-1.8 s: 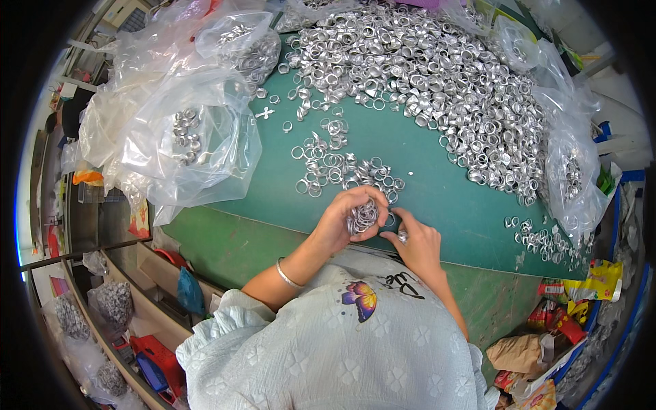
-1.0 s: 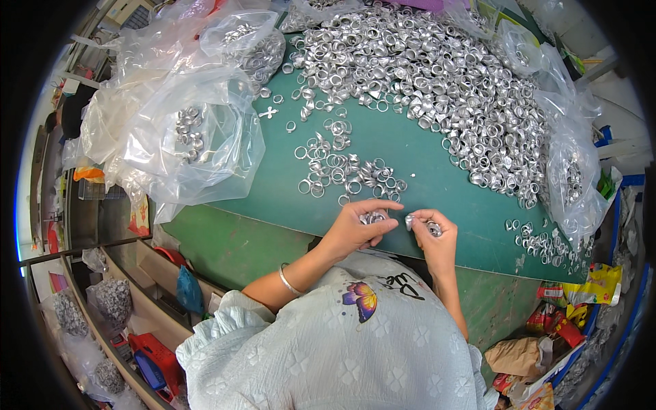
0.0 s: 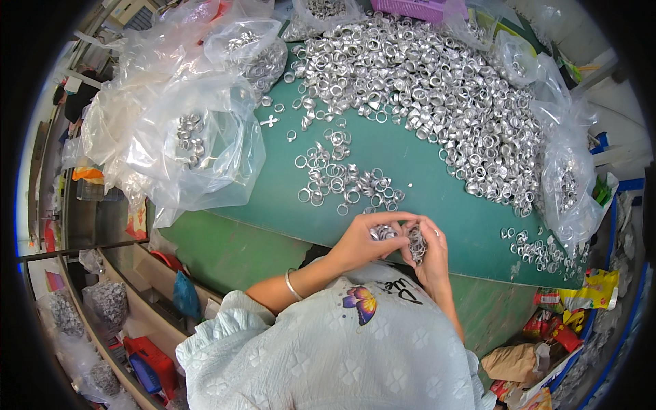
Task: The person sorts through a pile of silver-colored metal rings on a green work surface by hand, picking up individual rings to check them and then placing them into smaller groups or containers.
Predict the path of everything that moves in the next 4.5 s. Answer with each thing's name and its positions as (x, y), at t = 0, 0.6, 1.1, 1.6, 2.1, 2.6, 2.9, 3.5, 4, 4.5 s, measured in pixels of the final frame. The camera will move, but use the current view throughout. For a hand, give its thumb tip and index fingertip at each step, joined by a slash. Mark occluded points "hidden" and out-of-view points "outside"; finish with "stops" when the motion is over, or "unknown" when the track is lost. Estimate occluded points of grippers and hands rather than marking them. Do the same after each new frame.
handful of silver rings: (383, 233) (377, 220) (382, 225) (387, 228) (396, 219) (412, 204) (411, 201) (410, 195) (346, 128) (313, 109)
small bunch of silver rings: (416, 244) (438, 219) (437, 219) (440, 229) (452, 225) (465, 187) (505, 39) hidden hidden hidden
left hand: (404, 238)/(412, 220) (376, 189)/(394, 201) (385, 200)/(398, 208) (393, 203)/(401, 218) (406, 197)/(408, 216) (422, 182)/(423, 201) (422, 180)/(423, 201) (423, 171)/(426, 195) (340, 98)/(354, 113) (304, 82)/(317, 91)
right hand: (423, 223)/(409, 222) (456, 200)/(443, 192) (461, 203)/(442, 187) (454, 206)/(444, 209) (463, 203)/(454, 210) (474, 164)/(467, 169) (514, 27)/(502, 31) (475, 41)/(473, 37) (441, 220)/(438, 211) (443, 218)/(438, 216)

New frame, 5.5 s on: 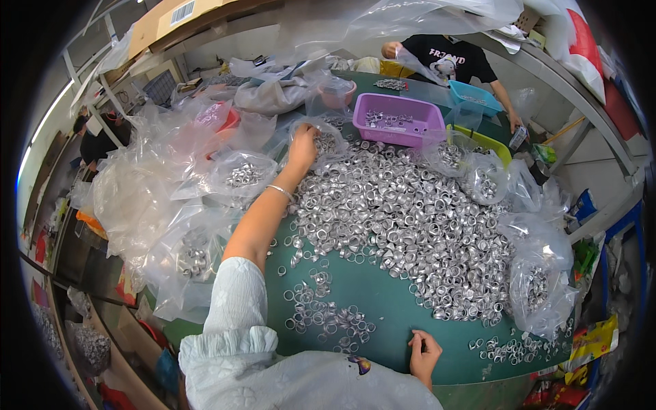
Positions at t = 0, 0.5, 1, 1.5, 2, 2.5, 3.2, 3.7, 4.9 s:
left hand: (312, 139)/(318, 135) (318, 152)/(319, 144) (321, 149)/(319, 144) (318, 144)/(320, 140) (313, 141)/(315, 137) (333, 155)/(335, 148) (346, 165)/(347, 162) (304, 140)/(304, 138) (307, 147)/(306, 146)

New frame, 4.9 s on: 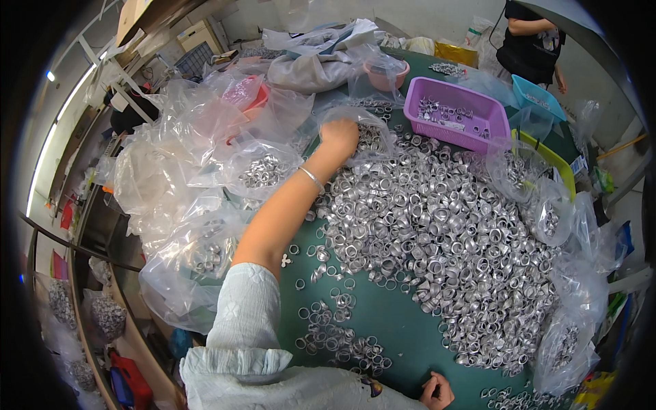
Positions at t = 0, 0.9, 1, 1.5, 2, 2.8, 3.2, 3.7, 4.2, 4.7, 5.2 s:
single silver ring: hidden hidden hidden hidden hidden hidden hidden hidden (369, 190) (400, 255) (427, 289)
left hand: (348, 136)/(347, 134) (351, 159)/(360, 150) (352, 156)/(359, 148) (364, 139)/(364, 139) (361, 167)/(366, 158) (359, 145)/(361, 138) (357, 160)/(365, 150) (348, 142)/(348, 135) (372, 177)/(380, 167) (403, 266)/(411, 230) (421, 300)/(432, 282)

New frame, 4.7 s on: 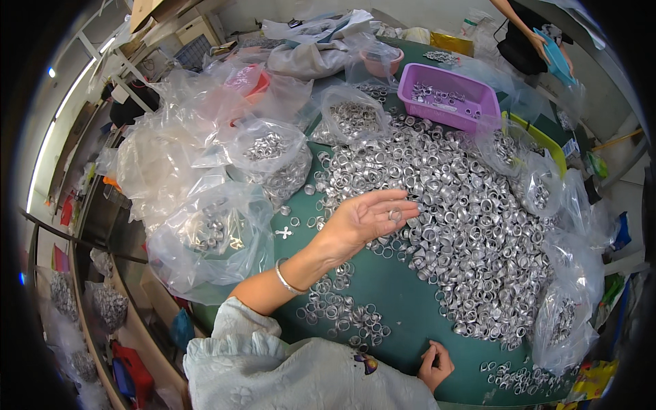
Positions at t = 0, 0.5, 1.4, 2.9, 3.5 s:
single silver ring: (395, 215) (422, 248) hidden hidden hidden
left hand: (398, 224)/(405, 193) (417, 258)/(426, 241) (360, 272)/(371, 256) (349, 285)/(349, 262) (348, 288)/(346, 268)
right hand: (432, 349)/(431, 345) (429, 346)/(430, 342) (425, 340)/(426, 336) (373, 314)/(380, 295) (438, 187)/(433, 179)

